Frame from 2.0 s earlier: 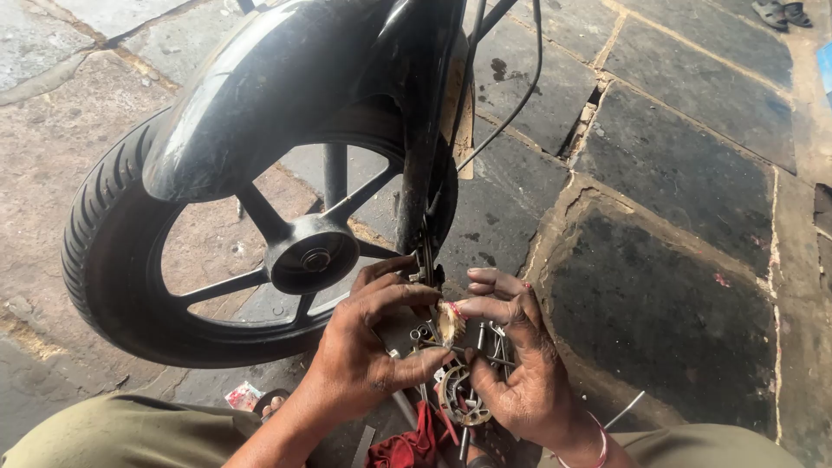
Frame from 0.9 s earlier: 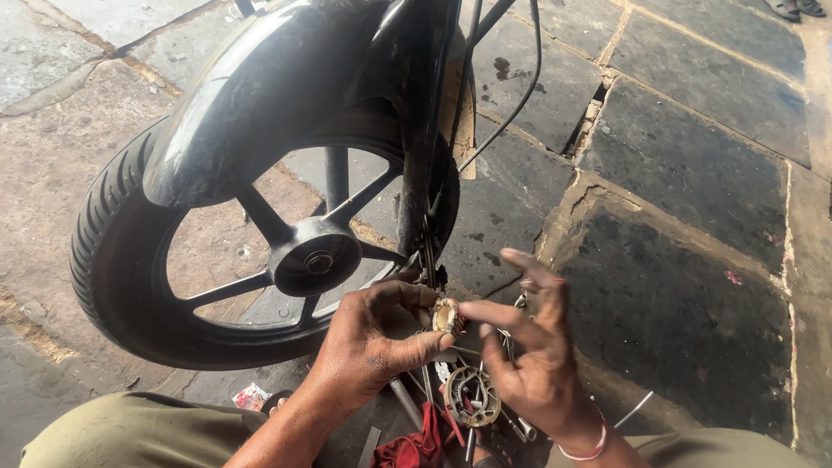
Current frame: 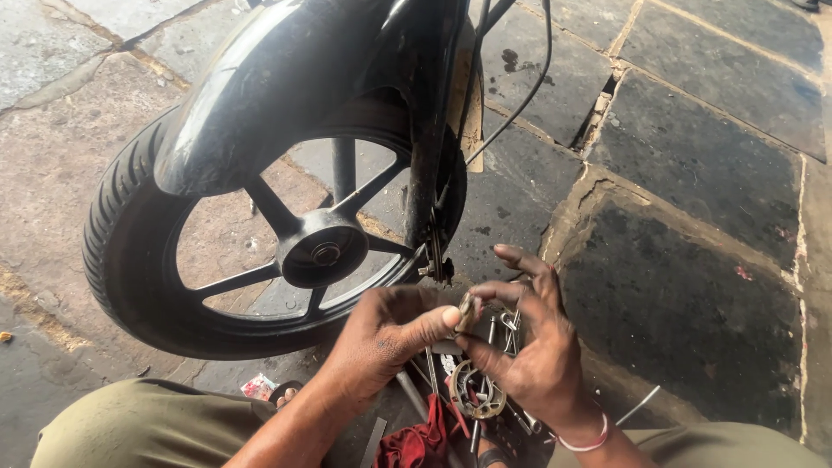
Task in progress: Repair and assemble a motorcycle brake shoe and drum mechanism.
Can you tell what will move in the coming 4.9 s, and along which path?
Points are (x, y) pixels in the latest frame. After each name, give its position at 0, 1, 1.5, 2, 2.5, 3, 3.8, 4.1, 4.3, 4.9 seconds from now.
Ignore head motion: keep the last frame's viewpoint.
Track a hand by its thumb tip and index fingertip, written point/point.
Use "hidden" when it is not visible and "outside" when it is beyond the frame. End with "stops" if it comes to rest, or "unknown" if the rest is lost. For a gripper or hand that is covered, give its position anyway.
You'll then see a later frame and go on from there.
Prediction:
small toothed ring gear: (467, 312) (461, 321) (458, 315) (449, 304) (449, 297) (451, 296) (448, 292) (449, 296) (453, 302) (457, 315)
left hand: (455, 319)/(457, 312) (446, 357)/(463, 288) (444, 348)/(451, 283) (459, 341)/(436, 292) (450, 310)/(447, 306) (446, 306)/(445, 306) (439, 293)/(444, 302) (442, 300)/(445, 308) (440, 305)/(431, 309) (460, 334)/(453, 314)
right hand: (458, 344)/(474, 297) (554, 317)/(493, 297) (560, 328)/(472, 299) (481, 387)/(462, 291) (463, 373)/(460, 310) (554, 356)/(477, 317) (462, 397)/(453, 313) (461, 391)/(450, 316) (467, 392)/(457, 314) (495, 374)/(462, 305)

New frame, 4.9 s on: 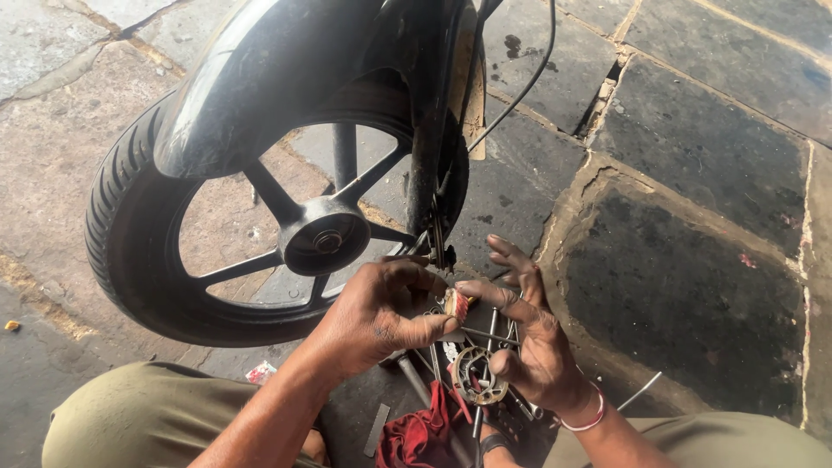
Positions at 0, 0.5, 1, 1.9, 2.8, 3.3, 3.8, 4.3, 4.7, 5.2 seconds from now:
small toothed ring gear: (455, 306) (464, 305) (458, 289) (441, 300) (450, 315) (455, 314) (446, 298) (445, 279) (443, 230) (407, 248)
left hand: (457, 324)/(451, 304) (463, 341)/(453, 281) (448, 325)/(456, 263) (428, 281)/(443, 294) (438, 310)/(445, 305) (447, 335)/(450, 316) (451, 332)/(433, 286) (439, 284)/(418, 255) (429, 240)/(420, 246) (411, 262)/(397, 246)
right hand: (493, 365)/(460, 295) (550, 318)/(467, 295) (575, 273)/(458, 300) (461, 398)/(445, 330) (467, 397)/(454, 329) (509, 350)/(468, 301) (507, 416)/(460, 297) (478, 345)/(479, 259) (453, 381)/(448, 353) (436, 415)/(445, 414)

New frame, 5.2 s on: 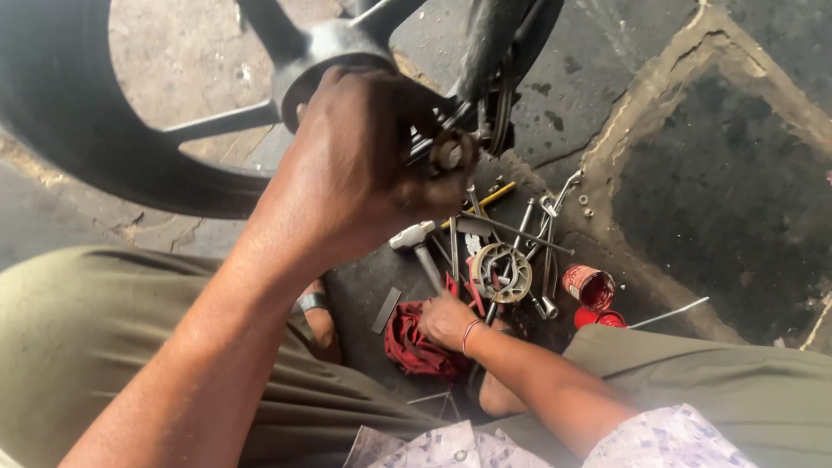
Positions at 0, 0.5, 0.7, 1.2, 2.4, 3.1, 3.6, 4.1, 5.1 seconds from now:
small toothed ring gear: (452, 152) (465, 151) (467, 143) (451, 134) (578, 231) (574, 224) (574, 224) (540, 216) hidden
round drum brake backing plate: (494, 114) (494, 114) (494, 114) (503, 116) (714, 237) (770, 239) (830, 257) hidden (609, 305)
red cloth rag: (419, 341) (429, 334) (449, 365) stops
left hand: (455, 176)/(435, 145) (461, 182)/(456, 140) (465, 173)/(444, 130) (449, 164)/(414, 132) (560, 273)/(565, 212) (551, 250)/(561, 210) (530, 247)/(588, 213) (524, 142)/(527, 117) (499, 116)/(488, 109)
right hand: (428, 324)/(436, 323) (441, 302)/(437, 297) (451, 242)/(466, 226) (486, 141)/(512, 122) (656, 280)/(620, 241) (645, 280)/(605, 238) (666, 273)/(623, 228) (611, 301)/(605, 227) (551, 259)/(544, 248)

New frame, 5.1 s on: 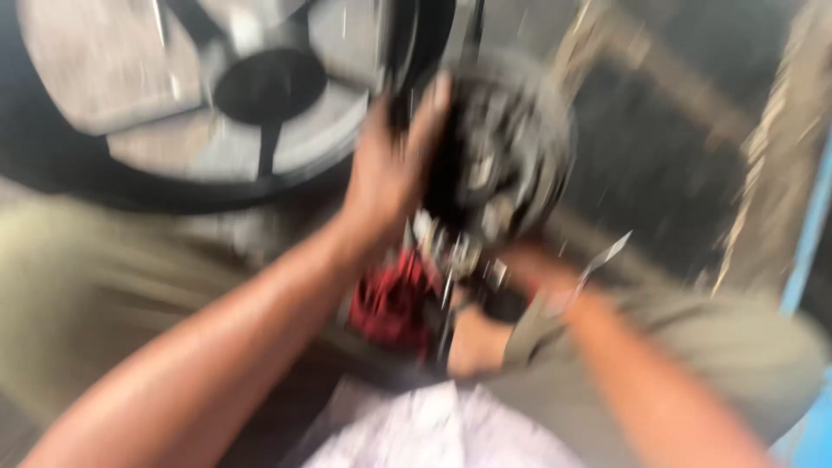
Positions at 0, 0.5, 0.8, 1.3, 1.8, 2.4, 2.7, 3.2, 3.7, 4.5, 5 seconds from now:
small toothed ring gear: hidden hidden hidden (455, 184) (457, 190) (455, 186) (453, 184) (457, 189) (453, 190) (465, 188) (474, 186)
round drum brake backing plate: (494, 146) (487, 175) (481, 176) (468, 177) (471, 186) (466, 180) (466, 178) (470, 182) (464, 182) (476, 181) (481, 184)
flat grey metal blade: (354, 303) (354, 303) (354, 303) hidden hidden (565, 291) (538, 295) (522, 290) (523, 290) (521, 267) (562, 316)
red cloth rag: (394, 306) (394, 306) (411, 300) (394, 341) stops
left hand: (440, 99)/(431, 97) (449, 126)/(430, 141) unknown
right hand: (501, 240)/(494, 231) (415, 298)/(426, 272) (403, 311)/(410, 295) (318, 306)/(308, 275) (356, 321)/(349, 317) (549, 306)/(562, 276) (524, 304)/(545, 265) (517, 291)/(528, 259) (516, 294)/(528, 262) (515, 275)/(542, 248) (560, 338)/(574, 323)

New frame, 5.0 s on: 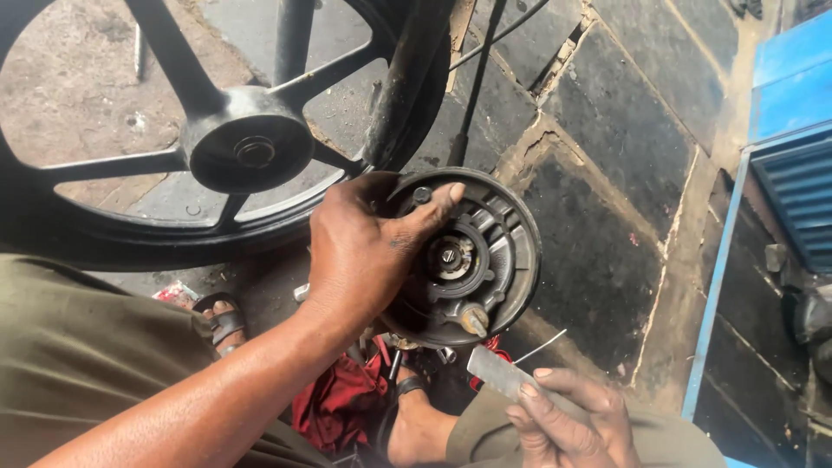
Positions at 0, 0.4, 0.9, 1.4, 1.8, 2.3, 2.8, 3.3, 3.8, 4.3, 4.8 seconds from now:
small toothed ring gear: (451, 257) (454, 252) (454, 253) (435, 240) (431, 239) (438, 240) (441, 242) (435, 246) (432, 246) (438, 235) (441, 230)
round drum brake backing plate: (458, 256) (459, 252) (459, 251) (445, 242) (441, 239) (447, 237) (449, 240) (443, 244) (441, 241) (445, 233) (447, 230)
flat grey metal blade: (520, 386) (515, 366) (503, 363) (509, 346) (515, 332) (494, 356) (495, 353) (480, 361) (479, 362) (506, 329) (508, 353)
left hand: (455, 195)/(407, 188) (459, 190)/(402, 183) (454, 189)/(415, 186) (428, 178)/(407, 182) (417, 176)/(418, 184) (426, 180)/(406, 174) (429, 184)/(409, 174) (424, 184)/(417, 178) (421, 181)/(420, 179) (427, 183)/(403, 172) (431, 173)/(389, 166)
right hand: (514, 405)/(530, 393) (492, 376)/(509, 368) (484, 358)/(502, 355) (531, 371)/(543, 364) (531, 352)/(550, 338) (483, 357)/(501, 350) (487, 345)/(504, 346) (465, 366)/(486, 363) (461, 367)/(483, 367) (493, 340)/(514, 341) (502, 344)/(524, 342)

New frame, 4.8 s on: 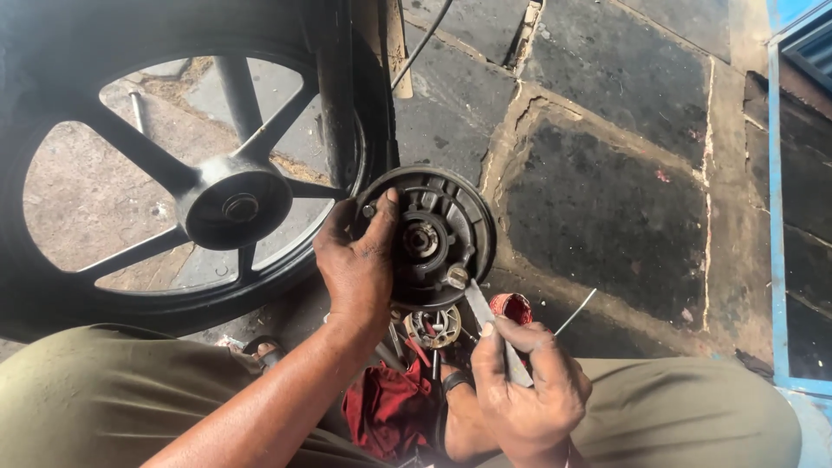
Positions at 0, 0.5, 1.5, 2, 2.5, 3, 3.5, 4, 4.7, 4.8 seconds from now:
small toothed ring gear: (420, 239) (427, 242) (415, 229) (418, 226) (402, 227) (340, 239) (346, 247) hidden hidden hidden
round drum brake backing plate: (425, 238) (429, 241) (410, 234) (413, 229) (405, 231) (353, 239) (360, 245) (375, 211) (425, 232) (426, 240)
flat grey metal blade: (498, 333) (625, 336) (479, 307) (474, 318) hidden hidden hidden (367, 304) hidden hidden
red cloth rag: (391, 408) (391, 408) (391, 408) (391, 408) (391, 408) (367, 418) (385, 396) stops
left hand: (388, 195)/(362, 198) (410, 191)/(389, 193) (408, 178)/(367, 166) (405, 173)/(367, 164) (380, 175)/(362, 172) (323, 186)/(344, 178) (336, 190)/(356, 184) (342, 166)/(357, 167) (393, 183)/(395, 179) (393, 186)/(402, 184)
right hand: (492, 326)/(508, 319) (562, 327)/(583, 313) (433, 312)/(436, 303) (443, 335)/(430, 319) (484, 296)/(488, 293) (400, 383)/(386, 378) (430, 342)/(426, 323) (537, 295)/(540, 299) (528, 351)/(526, 353) (525, 347)/(523, 348)

